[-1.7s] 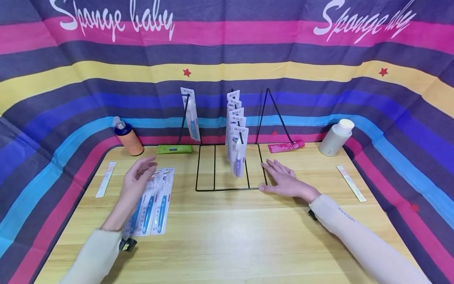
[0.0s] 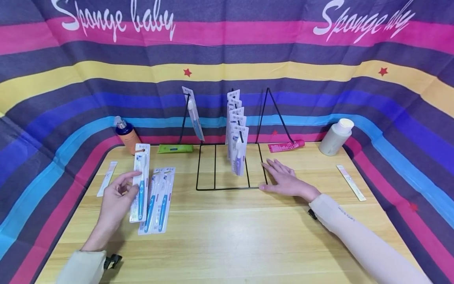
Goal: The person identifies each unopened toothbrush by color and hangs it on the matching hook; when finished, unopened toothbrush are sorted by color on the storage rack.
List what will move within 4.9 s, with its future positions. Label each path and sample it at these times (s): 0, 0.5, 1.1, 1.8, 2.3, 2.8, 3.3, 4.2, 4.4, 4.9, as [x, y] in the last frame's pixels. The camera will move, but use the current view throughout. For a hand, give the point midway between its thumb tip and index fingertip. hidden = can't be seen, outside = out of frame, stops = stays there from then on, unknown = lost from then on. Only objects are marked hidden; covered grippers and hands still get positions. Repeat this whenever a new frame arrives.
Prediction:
packaged blue toothbrush: [140, 183] [159, 171] [181, 170] [191, 133] [191, 124] [193, 119] stops
packaged blue toothbrush: [152, 202] [152, 202] [152, 202] [152, 202] [152, 202] [152, 202] [152, 202] [148, 200] [146, 190] [156, 174]
left hand: [133, 180] [150, 177] [174, 179] [185, 142] [185, 134] [158, 157] [146, 197] [141, 201] [138, 194] [148, 186]

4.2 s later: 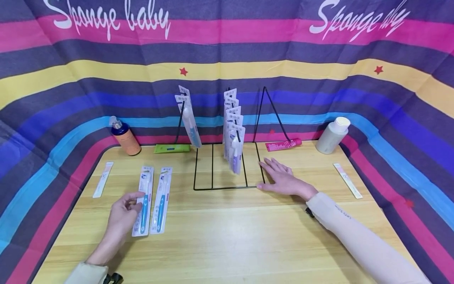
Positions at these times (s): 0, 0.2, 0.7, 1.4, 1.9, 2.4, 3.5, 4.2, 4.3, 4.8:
packaged blue toothbrush: [143, 201] [142, 191] [151, 175] [176, 168] [184, 150] [186, 132] stops
packaged blue toothbrush: [162, 200] [162, 200] [162, 200] [162, 200] [162, 200] [162, 200] [162, 200] [168, 200] [169, 200] [166, 187]
left hand: [137, 202] [134, 195] [144, 186] [171, 184] [181, 166] [183, 145] [159, 190] [165, 196] [166, 196] [155, 186]

